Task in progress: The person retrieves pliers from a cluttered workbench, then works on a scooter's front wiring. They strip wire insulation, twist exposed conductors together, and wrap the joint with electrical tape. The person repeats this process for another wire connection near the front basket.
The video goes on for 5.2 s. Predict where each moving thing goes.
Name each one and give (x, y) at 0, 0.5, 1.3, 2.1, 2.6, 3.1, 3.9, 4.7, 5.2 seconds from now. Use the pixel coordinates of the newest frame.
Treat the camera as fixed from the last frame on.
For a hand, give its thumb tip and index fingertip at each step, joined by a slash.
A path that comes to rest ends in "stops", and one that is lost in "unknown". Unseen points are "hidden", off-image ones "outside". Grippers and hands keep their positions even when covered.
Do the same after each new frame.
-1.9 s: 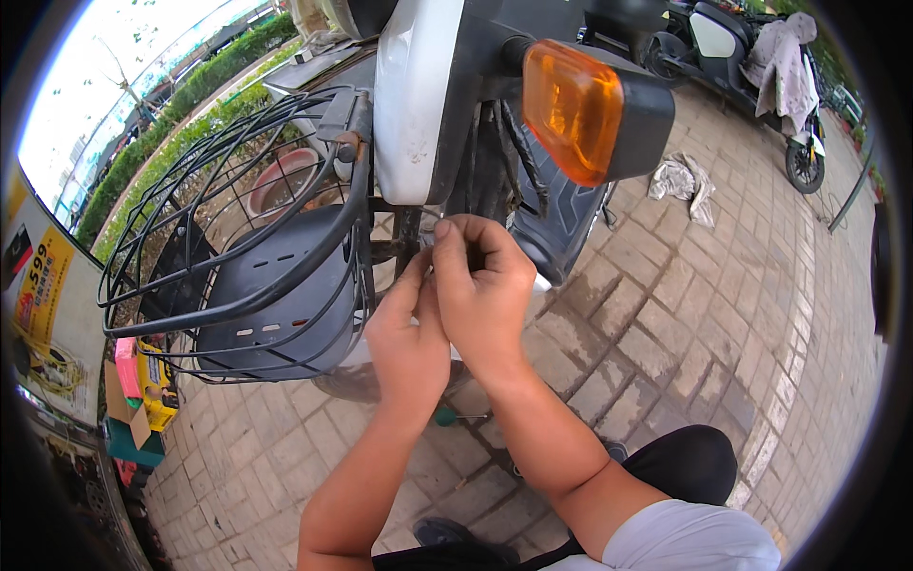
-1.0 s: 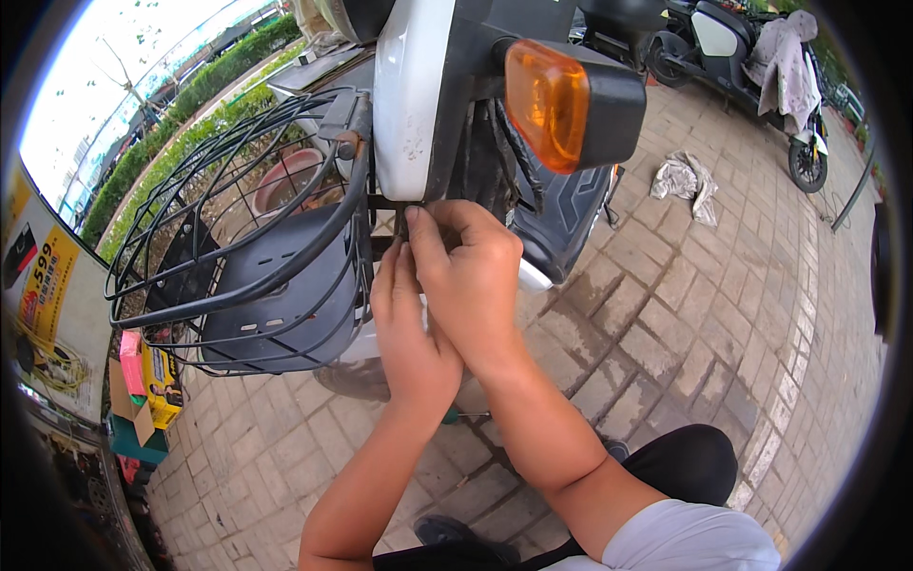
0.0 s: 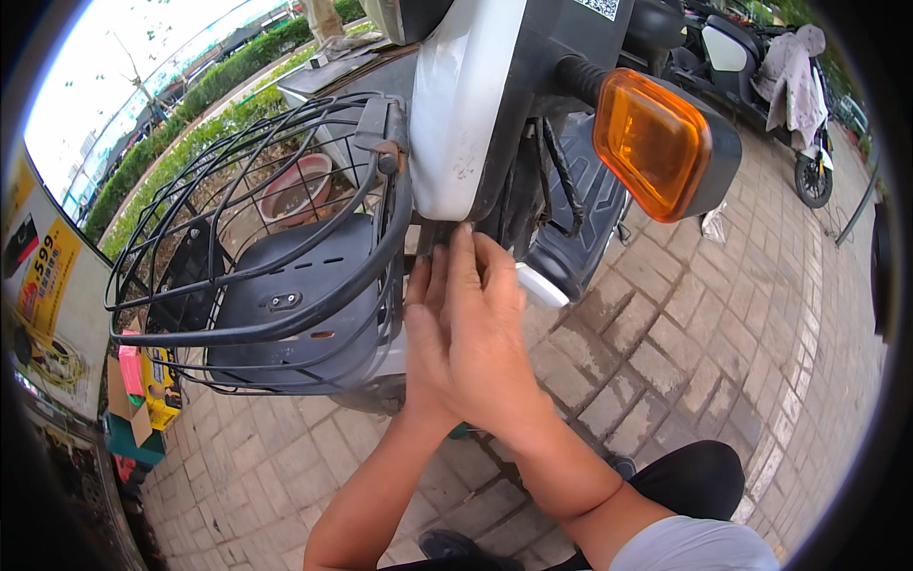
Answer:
left hand: (489, 318)/(451, 261) (496, 312)/(458, 259) (502, 317)/(475, 243) (541, 395)/(528, 329) (543, 523)/(543, 516) unknown
right hand: (417, 316)/(462, 231) (415, 322)/(457, 230) (497, 313)/(464, 222) (541, 332)/(510, 305) outside (166, 555)/(166, 531) unknown

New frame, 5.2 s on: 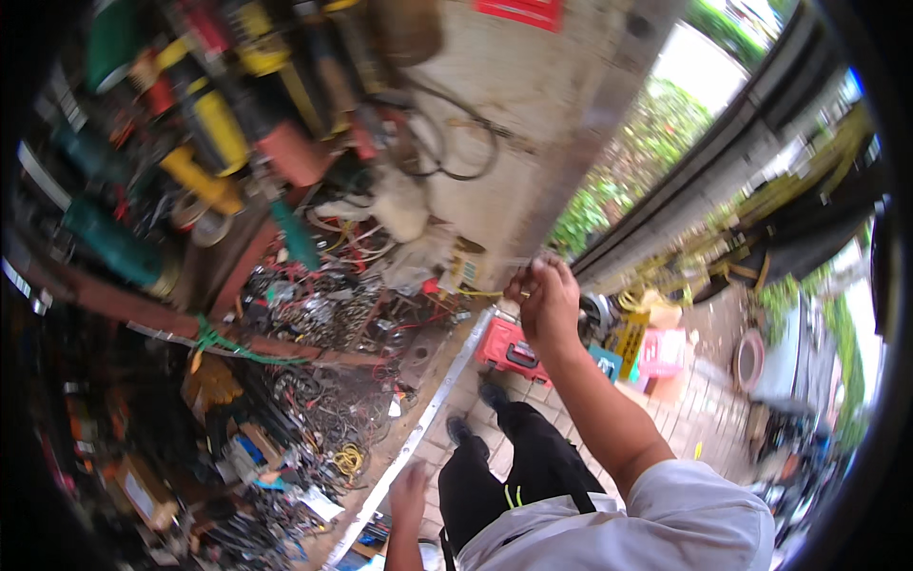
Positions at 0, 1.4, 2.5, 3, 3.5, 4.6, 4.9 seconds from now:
thin white zip tie: hidden hidden (718, 523) (733, 523) (738, 525) (728, 522) (729, 523)
left hand: (422, 470)/(428, 469) outside/(696, 570) (727, 519)/(727, 517) (728, 512)/(728, 514) (729, 516)/(731, 517) stops
right hand: (533, 265)/(532, 262) outside (716, 524)/(715, 523) (727, 528)/(728, 525) (731, 530)/(733, 526) (723, 526)/(723, 525) (725, 527)/(724, 526)

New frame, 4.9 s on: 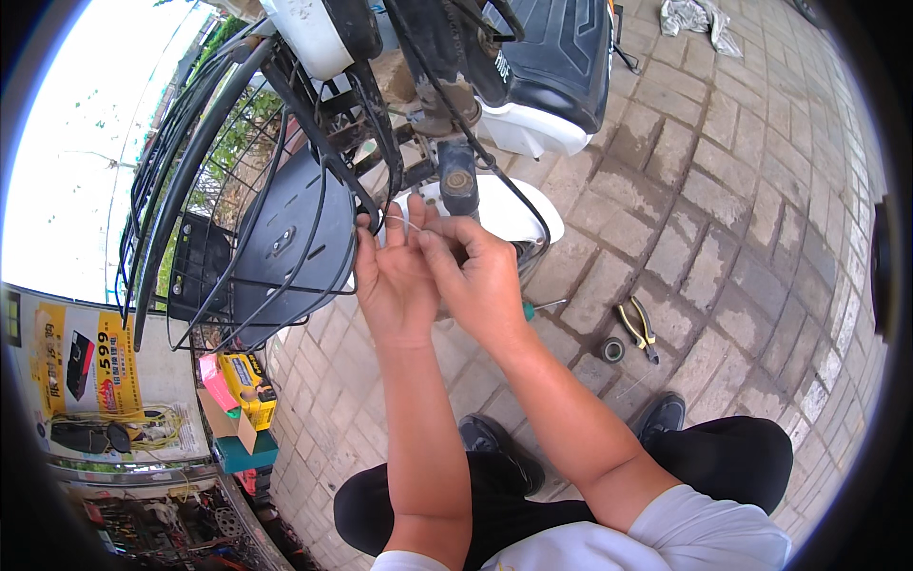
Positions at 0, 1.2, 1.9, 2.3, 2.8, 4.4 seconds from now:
thin white zip tie: (398, 220) (380, 199) (373, 223) (380, 244) (389, 241) (397, 246)
left hand: (356, 236)/(360, 219) (354, 238)/(363, 212) (359, 253)/(371, 225) (379, 261)/(388, 244) (376, 249)/(376, 236) (384, 251)/(376, 245)
right hand: (429, 235)/(431, 234) (400, 203)/(391, 204) (394, 205)/(385, 206) (402, 227)/(396, 224) (412, 241)/(407, 236) (407, 249)/(408, 237)

